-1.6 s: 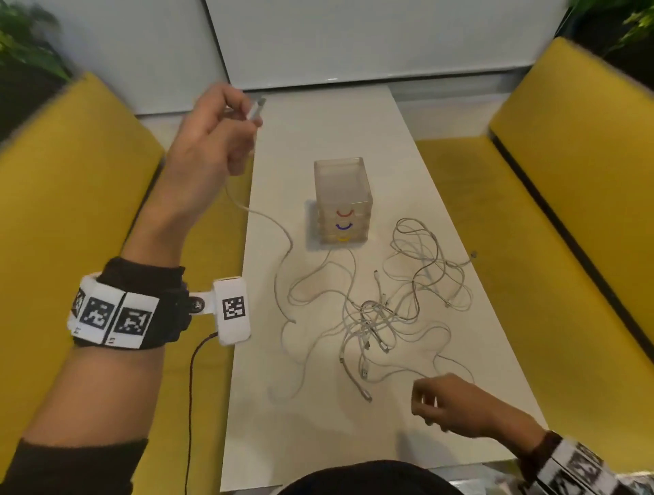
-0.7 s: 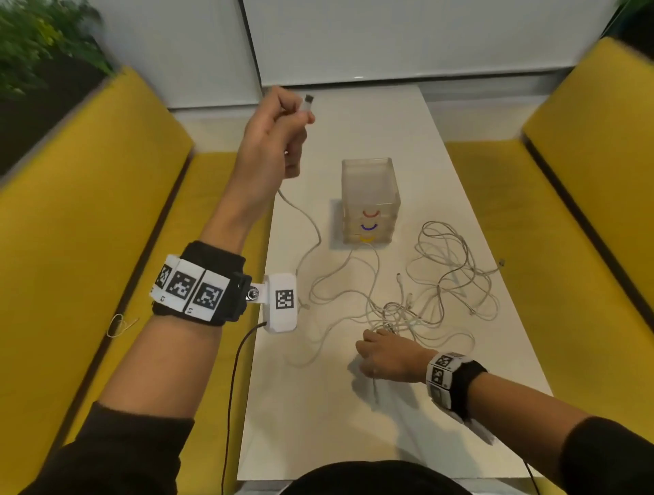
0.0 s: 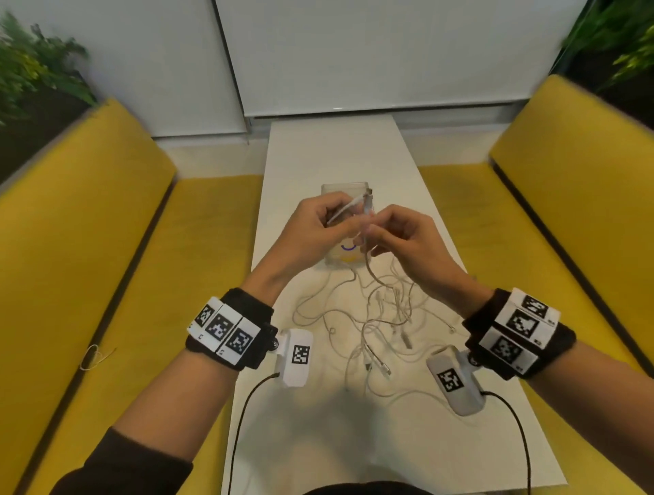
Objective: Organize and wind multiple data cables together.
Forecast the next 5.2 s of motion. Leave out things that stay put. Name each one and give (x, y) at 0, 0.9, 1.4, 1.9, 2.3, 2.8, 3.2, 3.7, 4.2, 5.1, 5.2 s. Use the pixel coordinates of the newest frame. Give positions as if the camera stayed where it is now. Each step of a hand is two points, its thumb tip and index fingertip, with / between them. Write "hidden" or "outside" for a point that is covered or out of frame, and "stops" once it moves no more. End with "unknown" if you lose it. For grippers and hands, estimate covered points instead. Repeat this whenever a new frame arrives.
bunch of white data cables: (373, 296) (388, 324) (378, 325) (382, 328) (361, 324) (339, 314) (349, 317) (339, 322) (368, 325) (384, 351) (386, 355)
left hand: (366, 218)/(365, 219) (390, 248)/(380, 234) (231, 120)/(227, 147) (226, 167)/(252, 155) (252, 180)/(266, 182) (306, 199)/(315, 214) (319, 212)/(327, 229) (322, 229)/(334, 242) (359, 206)/(366, 219) (230, 121)/(249, 146) (211, 123)/(232, 146)
right hand: (366, 227)/(365, 231) (379, 223)/(378, 239) (437, 229)/(431, 253) (425, 299)/(414, 319) (411, 279)/(395, 282) (382, 309)/(388, 303) (379, 322)/(383, 322) (386, 304)/(391, 306) (354, 226)/(354, 216) (414, 220)/(421, 229) (432, 217)/(429, 232)

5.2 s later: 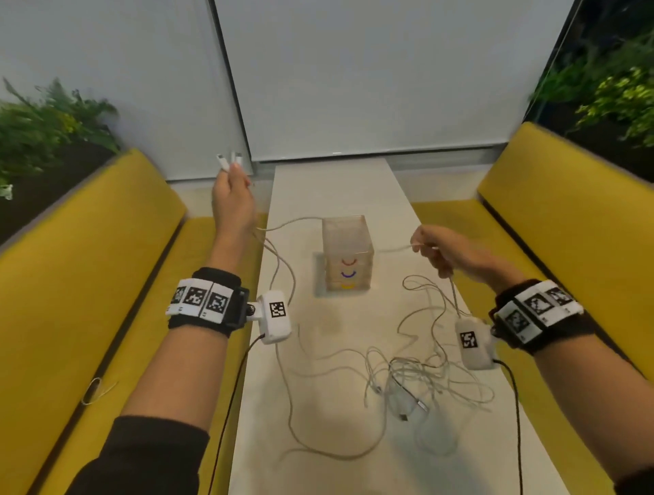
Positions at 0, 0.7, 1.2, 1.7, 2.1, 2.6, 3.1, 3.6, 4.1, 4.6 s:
bunch of white data cables: (383, 362) (365, 368) (377, 362) (367, 341) (363, 328) (366, 325) (375, 310) (371, 308) (355, 312) (350, 319)
left hand: (232, 164)/(248, 182) (291, 205)/(289, 213) (335, 223)/(331, 232) (345, 201)/(346, 216) (289, 158)/(292, 155) (375, 261)/(362, 263) (396, 257)/(393, 260) (345, 213)/(347, 225) (261, 178)/(271, 186) (210, 177)/(219, 180)
right hand: (419, 238)/(416, 251) (422, 384)/(438, 382) (418, 306)/(430, 311) (403, 254)/(407, 250) (408, 384)/(415, 379) (402, 339)/(401, 338) (390, 236)/(393, 236) (372, 262)/(385, 285) (407, 241)/(425, 263) (461, 264)/(465, 281)

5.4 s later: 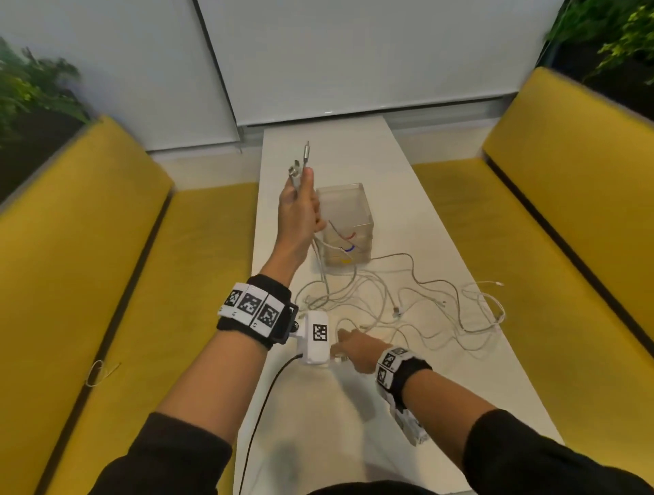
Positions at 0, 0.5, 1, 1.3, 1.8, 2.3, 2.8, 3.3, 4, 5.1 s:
left hand: (306, 169)/(309, 194) (223, 143)/(244, 163) (258, 145)/(280, 175) (307, 151)/(309, 171) (376, 176)/(380, 205) (243, 128)/(260, 154) (268, 139)/(275, 167) (271, 163)/(264, 190) (339, 168)/(352, 192) (332, 168)/(338, 194)
right hand: (356, 358)/(336, 352) (364, 329)/(357, 326) (360, 299)/(356, 287) (389, 209)/(377, 223) (365, 214)/(372, 178) (433, 248)/(453, 262) (428, 218)/(414, 217) (390, 353)/(403, 325) (398, 204)/(385, 222) (339, 239)/(339, 244)

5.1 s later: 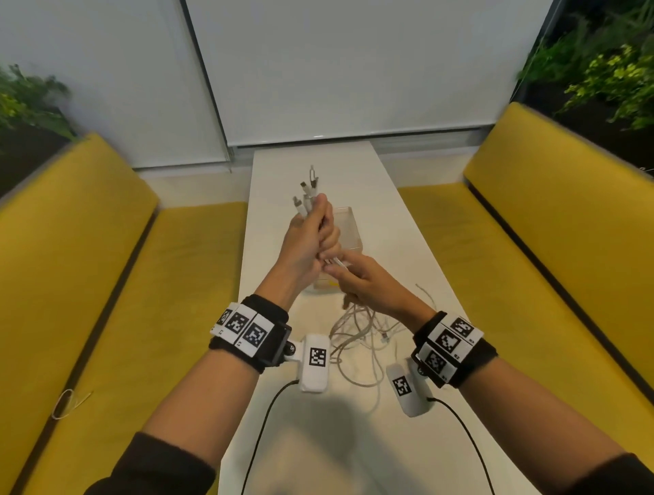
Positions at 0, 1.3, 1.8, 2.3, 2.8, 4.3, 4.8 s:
bunch of white data cables: (349, 316) (354, 280) (357, 237) (357, 227) (362, 238) (326, 212) (317, 216)
left hand: (323, 197)/(330, 223) (386, 273)/(374, 262) (315, 209)/(313, 208) (307, 196)/(308, 197) (334, 204)/(333, 210) (270, 162)/(272, 168) (248, 157)/(247, 175)
right hand: (329, 267)/(329, 271) (361, 266)/(362, 253) (390, 300)/(403, 297) (396, 311)/(406, 282) (363, 280)/(392, 293) (408, 284)/(429, 309) (413, 291)/(430, 306)

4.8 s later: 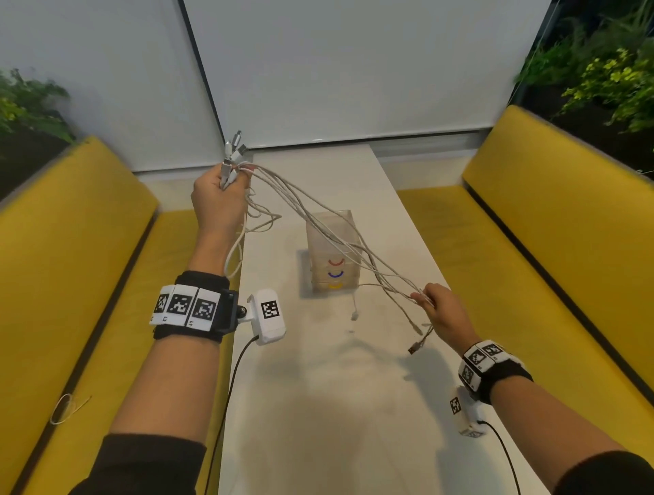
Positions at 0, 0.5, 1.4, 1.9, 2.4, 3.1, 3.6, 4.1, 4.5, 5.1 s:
bunch of white data cables: (317, 219) (320, 226) (354, 300) (339, 258) (340, 256) (367, 294) (357, 279) (337, 270) (366, 308) (362, 271)
left hand: (248, 161)/(247, 179) (270, 167)/(271, 180) (362, 212)/(351, 224) (305, 143)/(289, 185) (323, 151)/(306, 192) (358, 272)/(359, 275) (343, 258)/(342, 264) (329, 203)/(333, 228) (389, 249)/(362, 273) (374, 270)/(378, 281)
right hand: (413, 294)/(430, 309) (430, 324)/(437, 331) (338, 280)/(360, 202) (329, 286)/(354, 302) (330, 272)/(356, 292) (354, 255)/(361, 263) (349, 249)/(360, 258) (330, 290)/(332, 304) (354, 311)/(373, 306) (360, 266)/(360, 261)

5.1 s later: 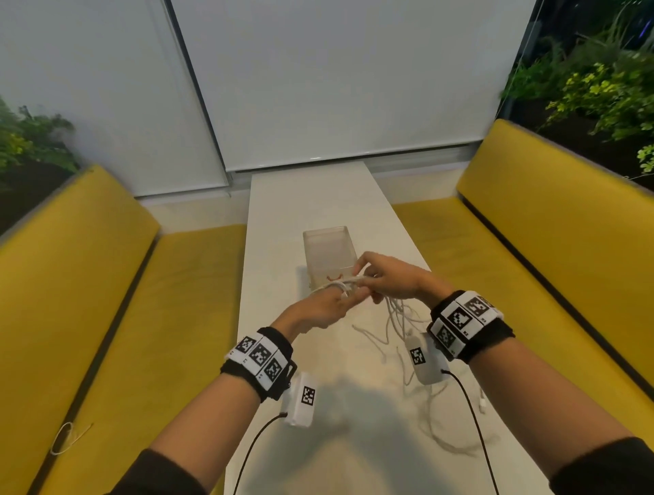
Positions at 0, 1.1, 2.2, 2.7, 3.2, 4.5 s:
bunch of white data cables: (358, 286) (363, 314) (325, 257) (332, 259) (366, 323) (334, 291)
left hand: (369, 284)/(374, 295) (377, 329)/(342, 332) (328, 233)/(328, 252) (345, 228)/(347, 248) (371, 344)/(355, 336) (353, 322)/(350, 310)
right hand: (356, 282)/(356, 277) (351, 306)/(360, 302) (347, 280)/(356, 303) (324, 286)/(327, 304) (354, 311)/(350, 319) (351, 281)/(344, 294)

